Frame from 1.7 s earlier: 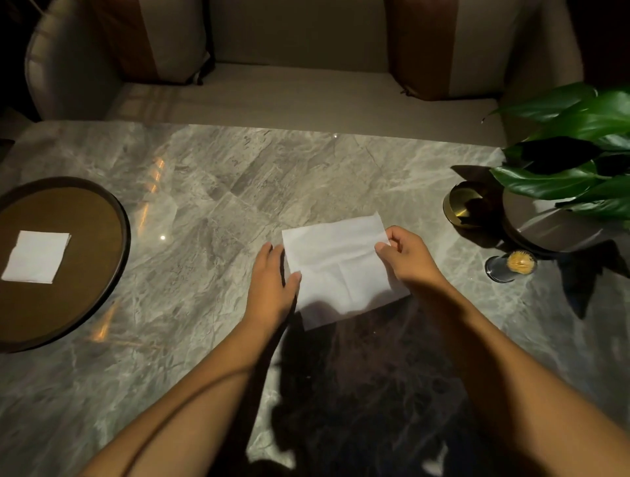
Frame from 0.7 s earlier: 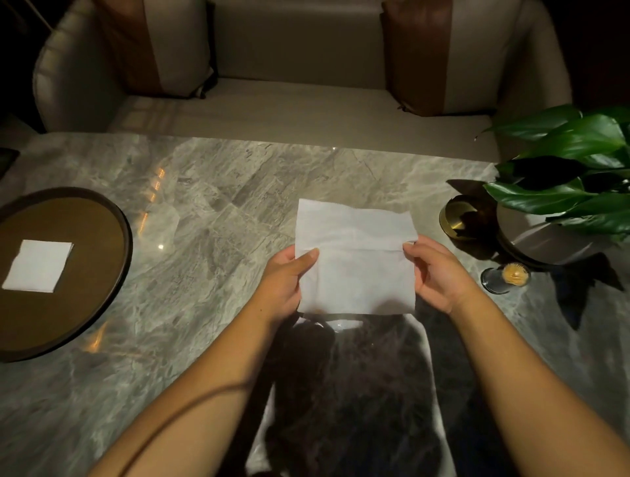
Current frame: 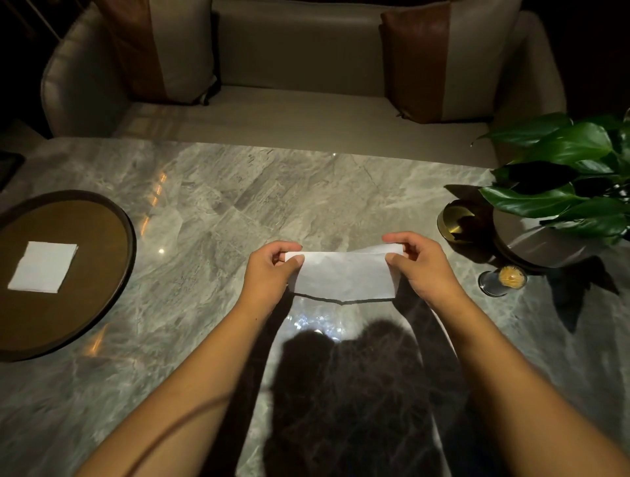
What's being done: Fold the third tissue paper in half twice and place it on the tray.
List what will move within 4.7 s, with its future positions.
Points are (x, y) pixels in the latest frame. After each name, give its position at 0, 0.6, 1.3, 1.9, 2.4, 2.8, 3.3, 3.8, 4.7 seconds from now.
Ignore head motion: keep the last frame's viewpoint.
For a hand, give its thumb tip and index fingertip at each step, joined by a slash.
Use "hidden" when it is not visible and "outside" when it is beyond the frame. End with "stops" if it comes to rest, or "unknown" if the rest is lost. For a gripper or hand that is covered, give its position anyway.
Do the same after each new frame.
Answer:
white tissue paper: (345, 274) (332, 267) (342, 242) (337, 282) (338, 282) (341, 267) (338, 266) (341, 262) (326, 259)
left hand: (300, 258)/(302, 249) (305, 253)/(309, 253) (300, 238)/(303, 238) (294, 303)/(298, 300) (331, 292)/(324, 261) (328, 278)/(322, 246) (333, 282)/(327, 249) (338, 281)/(330, 247) (307, 300)/(300, 264)
right hand: (387, 255)/(383, 235) (342, 268)/(341, 246) (387, 238)/(376, 234) (392, 304)/(377, 292) (353, 296)/(360, 260) (351, 280)/(360, 243) (352, 259)/(368, 238) (370, 267)/(372, 277) (348, 255)/(354, 263)

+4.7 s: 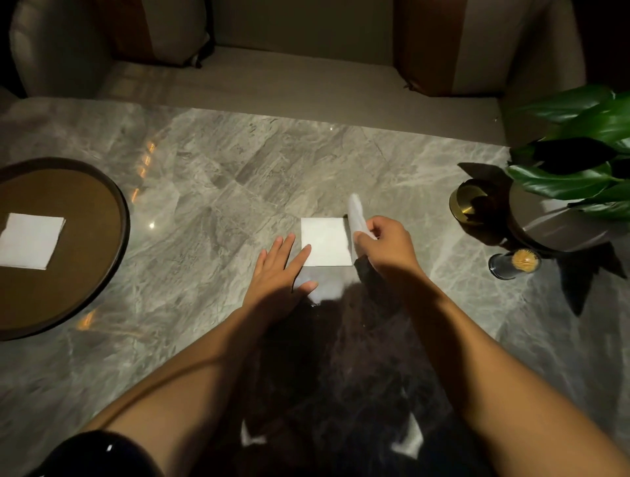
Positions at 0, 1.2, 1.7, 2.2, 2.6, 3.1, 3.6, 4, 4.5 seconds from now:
white tissue paper: (335, 239) (326, 241) (330, 241) (325, 242) (326, 242) (325, 241) (324, 239) (302, 247) (276, 259)
left hand: (313, 281)/(306, 244) (315, 281)/(306, 243) (328, 248)/(324, 221) (307, 257)/(299, 223) (308, 257)/(299, 222) (307, 258)/(298, 222) (277, 212)/(269, 215) (280, 245)/(298, 240) (252, 265)/(270, 253)
right hand: (359, 235)/(365, 244) (348, 256)/(348, 225) (348, 251)/(347, 219) (346, 257)/(346, 221) (340, 229)/(353, 210) (333, 233)/(348, 226) (332, 230)/(321, 224) (314, 238)/(303, 231) (294, 252)/(285, 250)

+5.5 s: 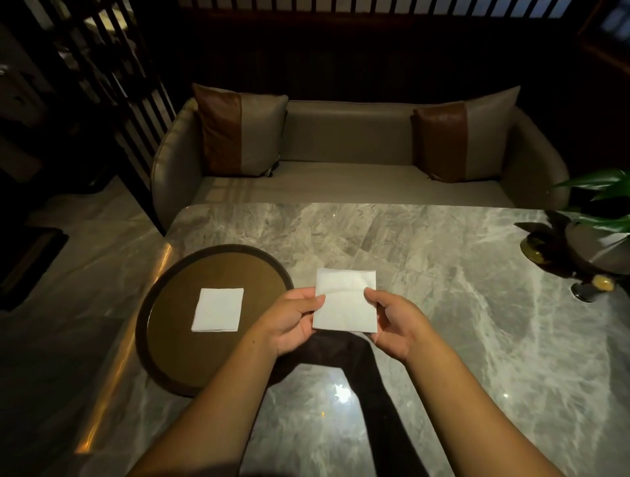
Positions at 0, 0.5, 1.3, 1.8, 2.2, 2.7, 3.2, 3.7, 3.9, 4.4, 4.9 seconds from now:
white tissue paper: (345, 300) (298, 307) (200, 304) (210, 318) (219, 309) stops
left hand: (327, 300)/(340, 294) (280, 308)/(288, 301) (179, 302)/(188, 299) (193, 315)/(191, 319) (202, 309)/(199, 312) (204, 306)/(195, 312) (204, 308)/(192, 310) (203, 305)/(201, 295) (210, 316)/(213, 289) (199, 328)/(206, 288) (201, 328)/(207, 286)
right hand: (360, 297)/(352, 298) (311, 300)/(305, 303) (221, 297)/(218, 305) (232, 313)/(227, 319) (243, 303)/(239, 307) (241, 300)/(238, 307) (244, 301)/(242, 305) (234, 310)/(236, 299) (230, 317)/(234, 292) (234, 323)/(243, 284) (235, 326)/(245, 285)

